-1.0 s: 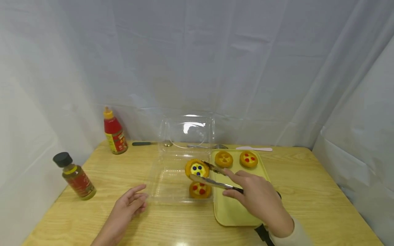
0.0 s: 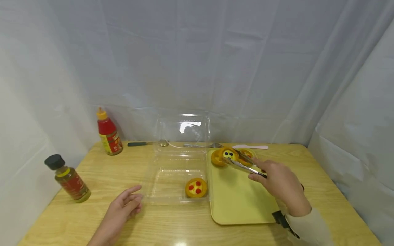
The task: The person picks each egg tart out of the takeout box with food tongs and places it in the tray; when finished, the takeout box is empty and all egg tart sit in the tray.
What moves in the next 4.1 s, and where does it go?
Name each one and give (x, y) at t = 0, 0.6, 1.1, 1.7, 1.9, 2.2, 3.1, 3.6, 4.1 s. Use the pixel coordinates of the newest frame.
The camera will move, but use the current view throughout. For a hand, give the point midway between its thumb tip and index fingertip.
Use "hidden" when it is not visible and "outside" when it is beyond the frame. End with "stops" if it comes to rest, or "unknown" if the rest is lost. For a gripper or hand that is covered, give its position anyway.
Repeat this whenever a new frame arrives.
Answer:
metal food tongs with black handles: (257, 169) (247, 179) (246, 180) (251, 176) (249, 175) (243, 172) (218, 184) (214, 188) (213, 189)
egg tart with blueberries: (228, 156) (222, 171) (222, 175) stops
right hand: (242, 166) (235, 177) (234, 180) (236, 173) (234, 172) (229, 168) (206, 181) (203, 186) (201, 188)

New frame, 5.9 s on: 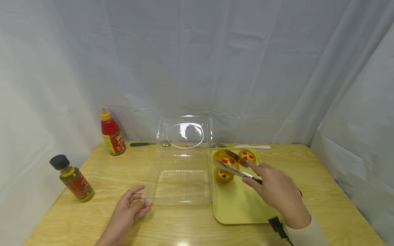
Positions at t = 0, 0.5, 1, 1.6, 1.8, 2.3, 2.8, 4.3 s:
metal food tongs with black handles: (251, 173) (271, 180) (271, 184) (271, 183) (271, 184) (273, 181) (277, 179) (297, 184)
egg tart with red berries: (229, 164) (250, 171) (251, 175) stops
right hand: (237, 169) (254, 175) (257, 179) (256, 180) (256, 180) (258, 176) (265, 170) (284, 170)

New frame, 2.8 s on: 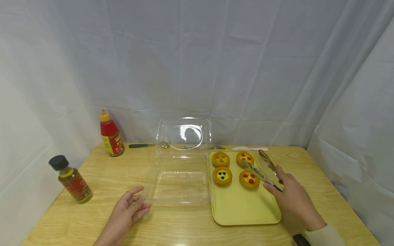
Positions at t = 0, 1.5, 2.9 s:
metal food tongs with black handles: (275, 180) (295, 185) hidden
right hand: (262, 172) (281, 172) unknown

